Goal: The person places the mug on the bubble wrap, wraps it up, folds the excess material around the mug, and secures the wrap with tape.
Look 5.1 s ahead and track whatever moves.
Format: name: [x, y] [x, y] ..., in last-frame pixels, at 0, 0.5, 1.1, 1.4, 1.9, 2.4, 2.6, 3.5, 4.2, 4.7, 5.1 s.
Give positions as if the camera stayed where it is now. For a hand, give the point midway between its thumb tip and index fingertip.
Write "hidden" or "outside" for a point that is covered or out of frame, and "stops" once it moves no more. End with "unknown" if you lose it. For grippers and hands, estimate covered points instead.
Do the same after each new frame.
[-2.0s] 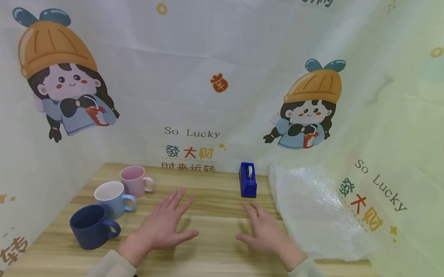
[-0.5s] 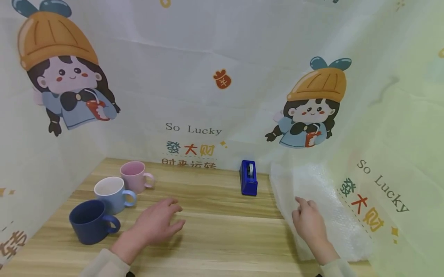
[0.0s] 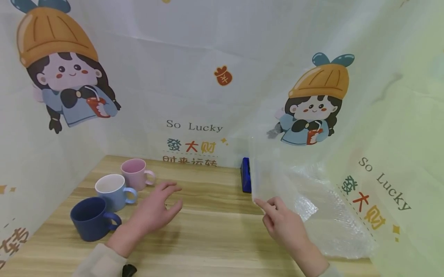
dark blue mug: [91, 219] [91, 219] [91, 219] [91, 219] [91, 219] [91, 219] [91, 219] [91, 219] [92, 219] [91, 219] [130, 199]
bubble wrap sheet: [295, 202] [214, 213] [211, 226] [209, 229] stops
left hand: [180, 190] [177, 183] [175, 227] [174, 231] unknown
right hand: [252, 202] [224, 244] [220, 262] [231, 231] [231, 231] unknown

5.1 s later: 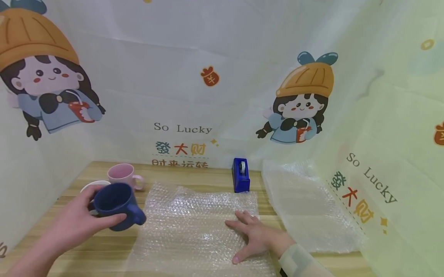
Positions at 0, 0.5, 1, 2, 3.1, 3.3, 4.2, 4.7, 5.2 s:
dark blue mug: [116, 206] [196, 208] [206, 215] stops
left hand: [122, 197] [194, 199] [203, 205] [203, 206] [203, 207] [203, 207] [203, 206] [197, 204] [163, 185]

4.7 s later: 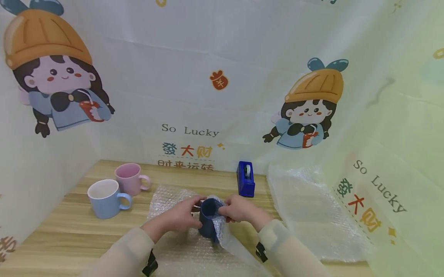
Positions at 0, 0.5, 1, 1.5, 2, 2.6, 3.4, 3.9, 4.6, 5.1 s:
bubble wrap sheet: [200, 239] [196, 237] [198, 237] [205, 241] [209, 241] [211, 240] [214, 239] [215, 239] stops
left hand: [203, 206] [168, 186] [171, 191] [202, 194] [201, 205] [201, 212] [204, 215] stops
right hand: [220, 209] [219, 209] [220, 208] [219, 209] [220, 209] [218, 208] [217, 204] [216, 204] [204, 252] [199, 271]

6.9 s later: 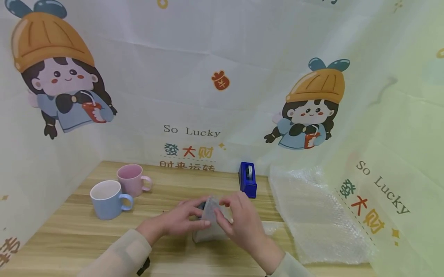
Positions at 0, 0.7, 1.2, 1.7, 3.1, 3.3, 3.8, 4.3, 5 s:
left hand: [207, 215] [207, 206] [207, 218] [204, 213] [202, 207] [205, 208] stops
right hand: [212, 203] [211, 214] [211, 212] [219, 211] [210, 215] [209, 217] [208, 218] [217, 222] [213, 261]

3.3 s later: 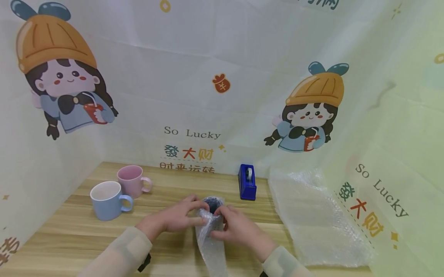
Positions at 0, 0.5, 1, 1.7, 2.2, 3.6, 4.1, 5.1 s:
bubble wrap sheet: [211, 232] [211, 232] [213, 232] [211, 232] [209, 224] stops
right hand: [208, 219] [207, 220] [216, 223] [212, 262] [212, 211] stops

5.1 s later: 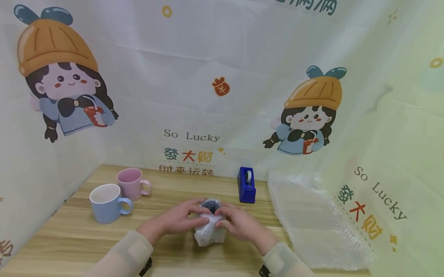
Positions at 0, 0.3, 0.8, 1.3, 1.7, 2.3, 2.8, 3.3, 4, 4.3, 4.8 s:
strip of clear tape: hidden hidden hidden hidden hidden hidden [249, 181] [248, 186] [247, 191] [246, 202] [244, 207]
right hand: [210, 216] [210, 215] [210, 215] [216, 203] [244, 180] [244, 183] [244, 178] [242, 183] [242, 188] [240, 200] [241, 210]

